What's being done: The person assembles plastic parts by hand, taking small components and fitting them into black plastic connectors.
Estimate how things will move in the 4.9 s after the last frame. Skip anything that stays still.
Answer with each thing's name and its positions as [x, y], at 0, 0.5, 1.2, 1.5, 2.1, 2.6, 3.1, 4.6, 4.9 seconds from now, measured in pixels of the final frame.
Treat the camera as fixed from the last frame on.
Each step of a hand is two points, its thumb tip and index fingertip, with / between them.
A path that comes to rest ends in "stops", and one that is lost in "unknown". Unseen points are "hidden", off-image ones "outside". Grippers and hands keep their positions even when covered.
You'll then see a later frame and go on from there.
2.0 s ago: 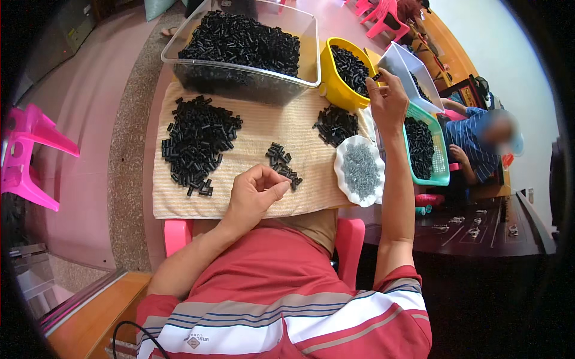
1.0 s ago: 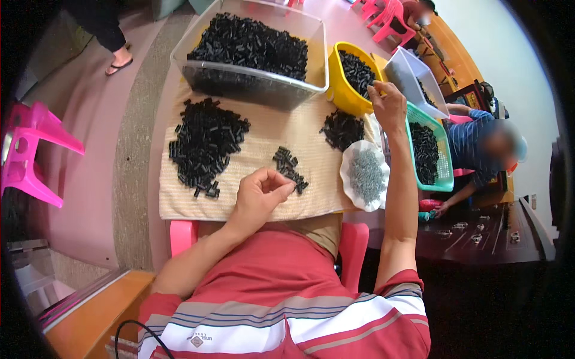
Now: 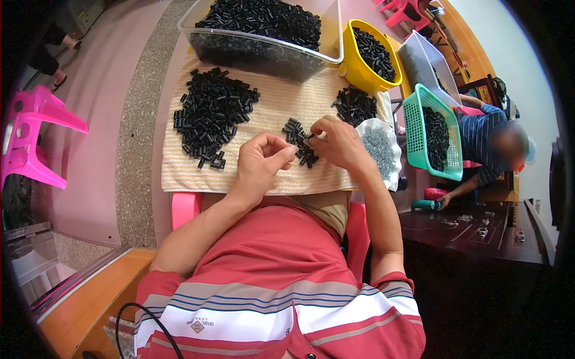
short black plastic connector piece: hidden hidden hidden hidden [282, 129] [289, 135] [296, 155] [306, 167] [305, 169]
left hand: [294, 149]/[289, 148] [289, 143]/[282, 143] [280, 138]/[275, 137] [274, 134]/[267, 133] [260, 127]/[253, 126] [279, 134]/[275, 127] [291, 148]/[293, 148] [301, 168]/[297, 163] [303, 169]/[298, 163]
right hand: [313, 141]/[317, 132] [305, 140]/[306, 134] [300, 139]/[300, 131] [297, 139]/[297, 132] [290, 136]/[291, 128] [291, 143]/[294, 134] [293, 161]/[303, 156] [308, 173]/[310, 164] [304, 180]/[309, 167]

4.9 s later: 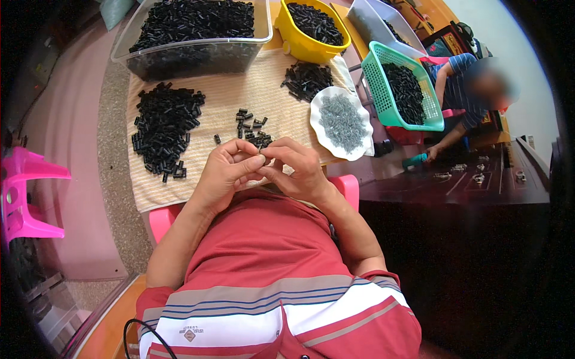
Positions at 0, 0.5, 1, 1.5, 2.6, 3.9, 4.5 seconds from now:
left hand: [259, 157]/[255, 153] [260, 160]/[256, 154] [261, 160]/[262, 155] [265, 164]/[263, 157] [266, 166]/[267, 159] [268, 168]/[268, 161] unknown
right hand: [265, 168]/[265, 153] [268, 170]/[265, 155] [272, 166]/[272, 158] [270, 173]/[270, 159] [333, 154]/[337, 146] [317, 140]/[327, 122] [313, 137]/[323, 125]

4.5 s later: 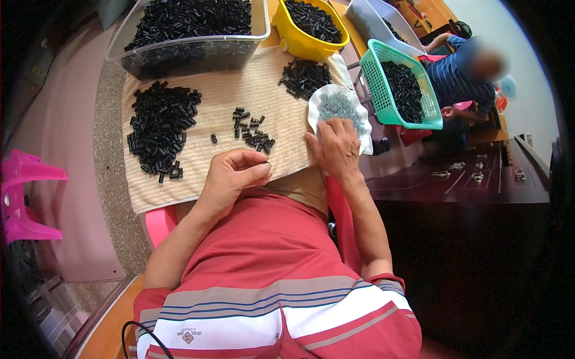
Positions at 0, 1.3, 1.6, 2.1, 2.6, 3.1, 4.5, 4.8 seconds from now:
tiny clear plastic insert: hidden [319, 124] [318, 124] [277, 167] hidden hidden hidden hidden
black plastic connector sleeve: hidden hidden hidden hidden hidden [258, 121] [273, 169] [276, 167]
right hand: [311, 136]/[321, 124] [321, 128]/[324, 123] [321, 129]/[323, 122] [283, 169]/[280, 164] [276, 170]/[269, 159] [269, 122]/[266, 114] [276, 170]/[274, 170] [277, 166]/[276, 164]

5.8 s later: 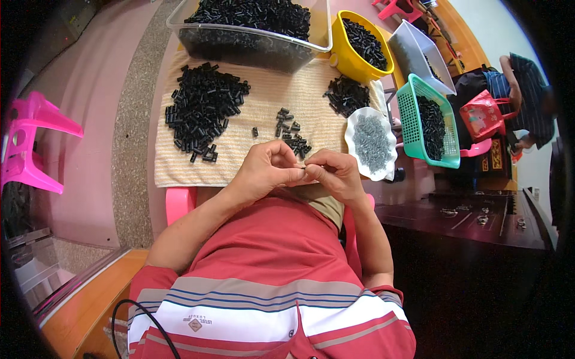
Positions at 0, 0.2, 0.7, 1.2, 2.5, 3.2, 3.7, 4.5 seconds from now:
short black plastic connector piece: hidden hidden hidden hidden [297, 126] [301, 130] [288, 149] hidden
left hand: [302, 172]/[296, 165] [300, 168]/[293, 161] [298, 168]/[290, 159] [301, 167]/[293, 162] [267, 128]/[264, 124] [276, 136]/[274, 131] [283, 143]/[285, 140] unknown
right hand: [309, 169]/[307, 167] [304, 171]/[307, 157] [298, 171]/[305, 155] [298, 171]/[303, 156] [303, 132]/[302, 121] [306, 137]/[306, 130] [290, 155]/[294, 146] [358, 142]/[359, 138]

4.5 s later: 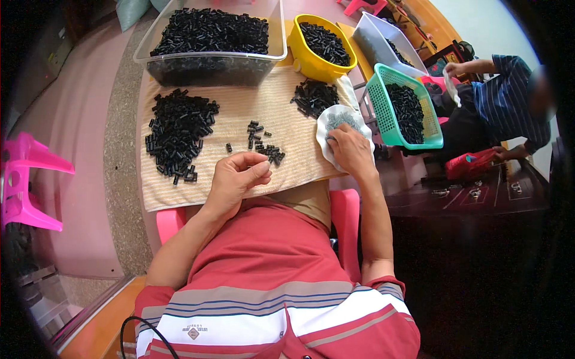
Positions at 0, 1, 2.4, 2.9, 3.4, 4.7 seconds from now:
right hand: [333, 141]/[333, 136] [332, 140]/[331, 137] [289, 173]/[298, 167] [282, 176]/[282, 169] [286, 169]/[285, 165] [277, 170]/[282, 165]

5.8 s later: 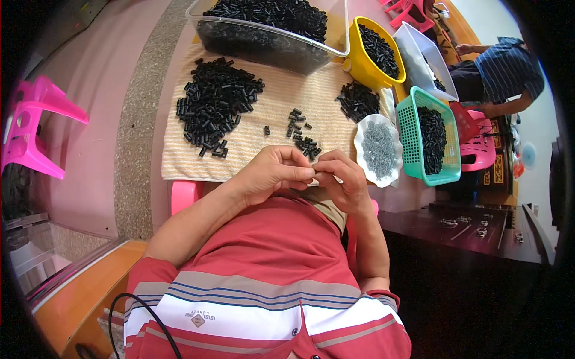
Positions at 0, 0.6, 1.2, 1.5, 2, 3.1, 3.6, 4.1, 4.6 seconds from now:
short black plastic connector piece: [314, 171] [314, 165] [311, 159] [309, 156] [308, 160] [309, 166] stops
black plastic connector sleeve: [308, 127] [308, 127] [312, 127] [318, 142] [313, 158] [313, 165] stops
right hand: [317, 174]/[317, 166] [321, 131]/[322, 124] [317, 132]/[314, 121] [319, 145]/[320, 137] [314, 166]/[316, 158] [315, 168]/[312, 165] [315, 174]/[313, 169] [317, 171]/[314, 162] [306, 177]/[312, 160]

